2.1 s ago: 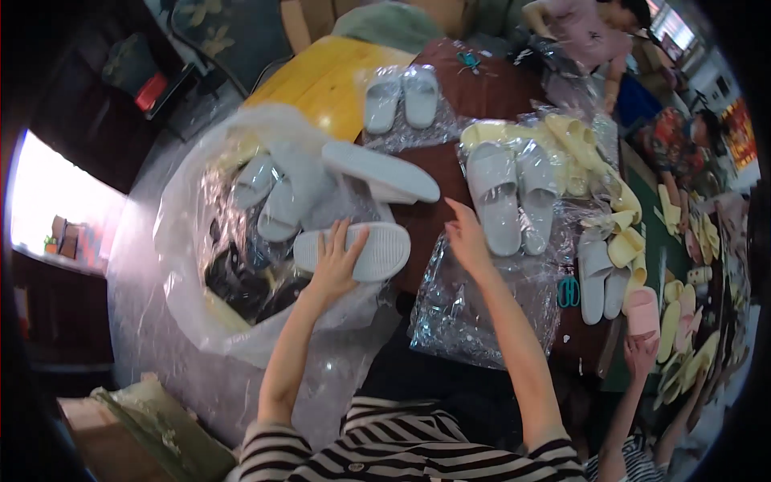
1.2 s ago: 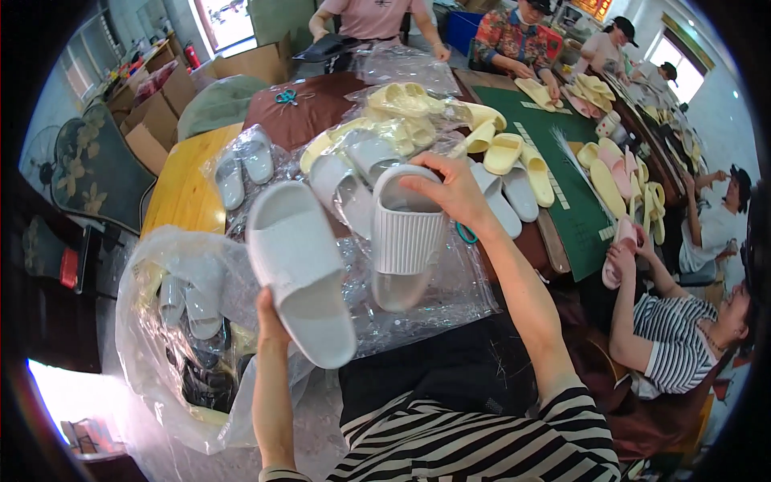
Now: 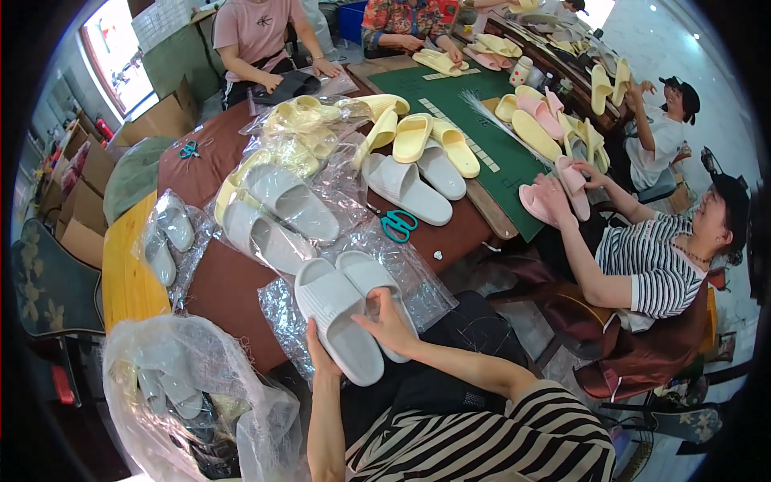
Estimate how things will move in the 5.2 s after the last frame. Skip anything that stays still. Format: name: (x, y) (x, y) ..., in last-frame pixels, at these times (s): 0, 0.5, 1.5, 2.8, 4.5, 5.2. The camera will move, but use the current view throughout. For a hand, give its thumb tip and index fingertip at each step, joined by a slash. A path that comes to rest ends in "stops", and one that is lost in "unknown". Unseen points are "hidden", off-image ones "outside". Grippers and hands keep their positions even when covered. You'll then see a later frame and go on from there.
light gray slipper: (337, 321) (469, 216) (465, 182) stops
light gray slipper: (376, 301) (483, 192) (496, 192) stops
light gray ribbed slipper: (152, 386) (152, 386) (152, 386) (203, 288) (349, 282) (461, 221)
light gray ribbed slipper: (179, 386) (179, 386) (179, 386) (268, 271) (366, 328) (470, 273)
clear plastic bag: (166, 386) (166, 386) (166, 386) (238, 299) (346, 309) (339, 304)
left hand: (308, 318)/(333, 307) (362, 330)/(346, 299) (206, 402)/(193, 403) (211, 402)/(206, 386) (314, 330)/(290, 311) (325, 331)/(300, 308)
right hand: (353, 321)/(366, 299) (480, 212)/(494, 201) (365, 322)/(342, 315) (360, 261)/(326, 268) (405, 286)/(400, 248) (514, 250)/(512, 228)

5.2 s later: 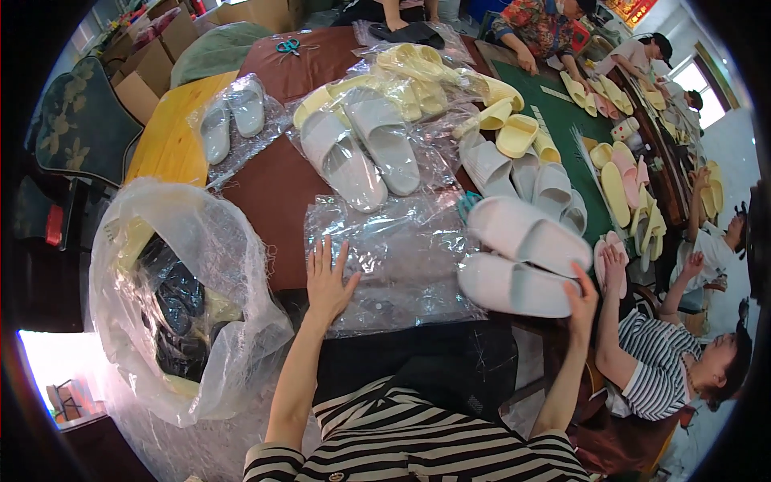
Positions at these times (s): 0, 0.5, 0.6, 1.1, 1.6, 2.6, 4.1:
light gray ribbed slipper: (528, 235) (432, 191) (414, 215) (405, 220) stops
light gray ribbed slipper: (518, 287) (421, 268) (406, 269) (408, 276) stops
teal scissors: (466, 205) (466, 205) (466, 205) (470, 208) (509, 217) (485, 251) (474, 209)
clear plastic bag: (388, 257) (389, 308) (398, 310) stops
left hand: (358, 276)/(344, 243) (323, 251)/(318, 236) (319, 246)/(314, 230) (392, 258)/(383, 221) (392, 259)/(383, 221) (388, 255)/(384, 222) (388, 254)/(383, 223)
right hand: (564, 286)/(571, 266) (489, 261)/(489, 240) (459, 262)/(457, 244) (484, 210)/(484, 199) (505, 232)/(513, 220) (482, 256)/(489, 245) (449, 233)/(451, 230)

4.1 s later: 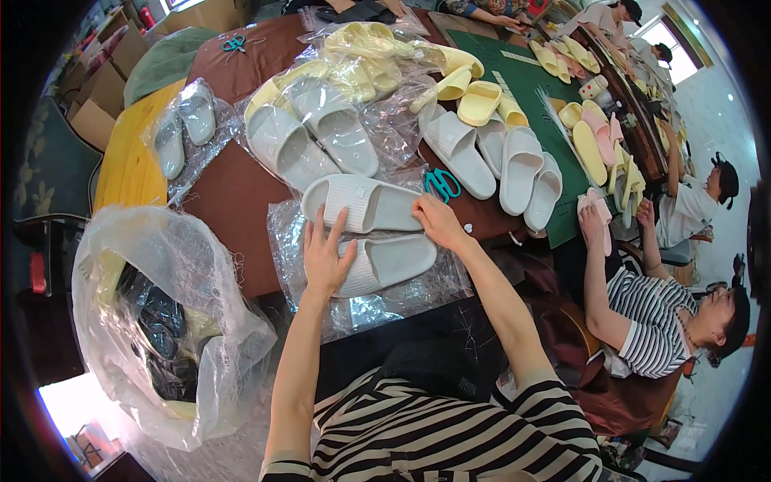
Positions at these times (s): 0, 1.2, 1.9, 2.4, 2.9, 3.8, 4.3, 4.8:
light gray ribbed slipper: (365, 204) (366, 207) (371, 208) (371, 208) (367, 207) (408, 285) (422, 255) (507, 132)
light gray ribbed slipper: (379, 264) (368, 264) (368, 264) (374, 263) (369, 264) (394, 301) (407, 271) (511, 143)
left hand: (355, 243)/(346, 211) (317, 235)/(311, 217) (413, 292)/(424, 274) (322, 264)/(324, 247) (318, 268)/(312, 249) (316, 242)/(324, 235) (318, 245)/(336, 241) (315, 265)/(307, 244)
right hand: (417, 211)/(419, 207) (402, 242)/(400, 234) (430, 294)/(424, 273) (485, 344)/(485, 344) (372, 211)/(370, 206) (439, 320)/(461, 306) (447, 283)/(465, 281) (492, 156)/(504, 143)

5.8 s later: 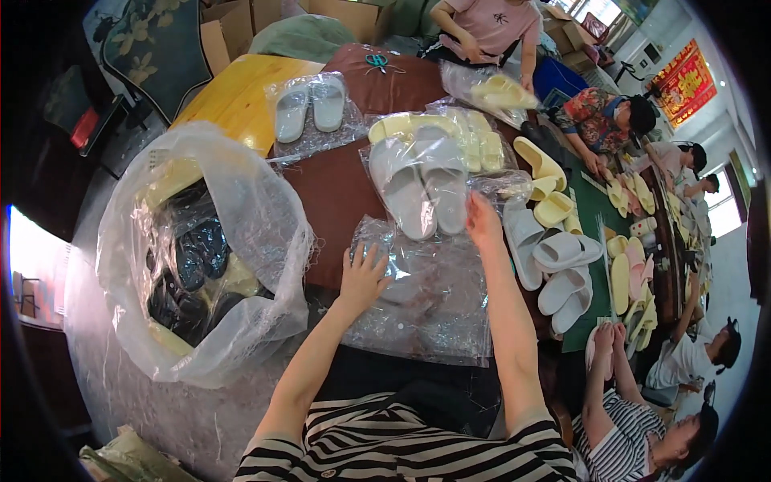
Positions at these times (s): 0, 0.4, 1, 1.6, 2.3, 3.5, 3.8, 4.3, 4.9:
pair of gray slippers: (419, 183) (440, 200) (448, 267) (407, 283) (405, 279) (459, 288) (457, 293) (476, 300) (609, 273)
clear plastic bag: (424, 187) (442, 194) (461, 262) (416, 285) (420, 282) (421, 284) stops
left hand: (387, 279)/(385, 256) (379, 271)/(382, 253) (369, 249)/(377, 241) (354, 258)/(353, 259) (355, 256)/(350, 254) (345, 259)/(347, 262) (354, 266)/(352, 249) (381, 276)/(373, 245) (380, 277)/(372, 251)
right hand: (477, 191)/(470, 192) (525, 185)/(511, 167) (553, 267)/(549, 238) (469, 297)/(465, 284) (487, 290)/(478, 280) (483, 302)/(483, 288) (489, 302)/(487, 292) (494, 316)/(500, 308) (610, 315)/(612, 318)

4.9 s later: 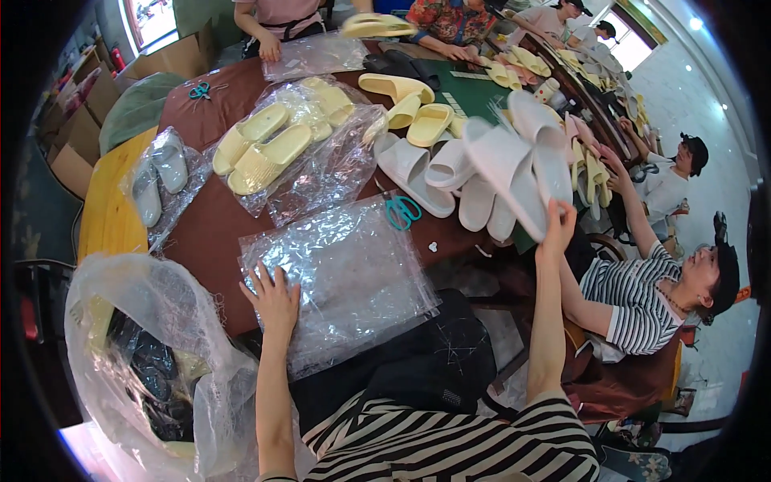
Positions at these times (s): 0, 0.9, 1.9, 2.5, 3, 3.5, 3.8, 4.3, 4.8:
pair of gray slippers: (520, 163) (477, 132) stops
clear plastic bag: (340, 277) (335, 282) (328, 305) hidden hidden hidden hidden hidden hidden
crumpled clear plastic bag: (328, 175) (328, 175) (296, 239) (318, 253) (316, 285) (339, 293) (344, 291) (337, 285) (339, 285)
left hand: (296, 287)/(275, 269) (308, 297)/(285, 272) (256, 290)/(278, 274) (290, 304)/(281, 289) (283, 342)/(275, 321) (243, 267)/(258, 268) (272, 264)/(269, 262) (258, 278)/(230, 260) (268, 312)/(269, 291)
right hand: (552, 201)/(556, 203) (347, 269)/(340, 247) (347, 275)/(333, 276) (285, 210)/(284, 204) (258, 233)/(254, 229) (362, 211)/(357, 186) (402, 238)/(402, 220) (398, 224)/(396, 212) (417, 281)/(419, 249)

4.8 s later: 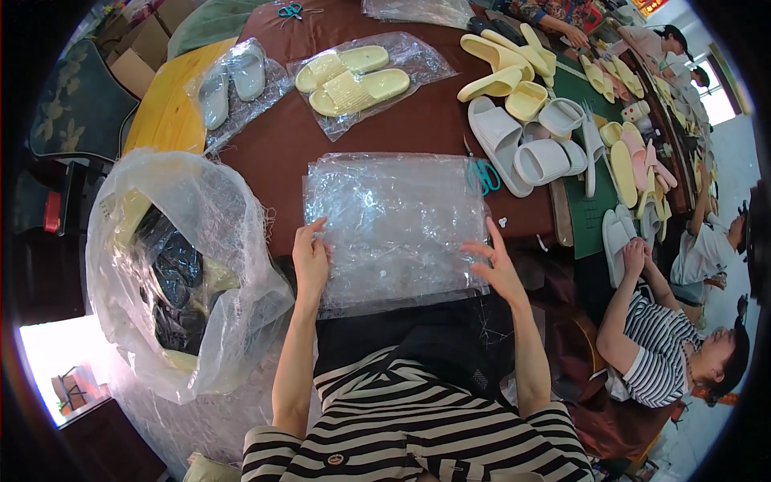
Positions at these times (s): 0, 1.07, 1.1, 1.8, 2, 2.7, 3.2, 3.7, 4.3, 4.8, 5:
crumpled clear plastic bag: (400, 231) (386, 222) (383, 225) (390, 232) stops
stack of clear plastic bags: (400, 235) (386, 226) (383, 228) (390, 235) stops
bagged black slippers: (175, 270) (175, 270) (175, 270) (185, 264) (192, 265) (143, 226) (362, 88) (362, 101) stops
bagged yellow and black slippers: hidden hidden hidden (193, 298) (193, 298) (193, 298) (193, 298) (205, 286) (201, 271) (142, 270) (107, 138)
left hand: (318, 241)/(325, 220) (340, 232)/(331, 202) (345, 228)/(334, 199) (176, 273)/(150, 282) (189, 279)/(172, 302) (135, 297)/(116, 294) (372, 113)/(324, 84) (244, 297)/(203, 272) (231, 276)/(211, 261) (167, 309)/(145, 277) (130, 208)/(108, 156)
right hand: (481, 250)/(489, 218) (382, 225)/(376, 190) (383, 225)/(377, 190) (403, 222)/(391, 181) unknown

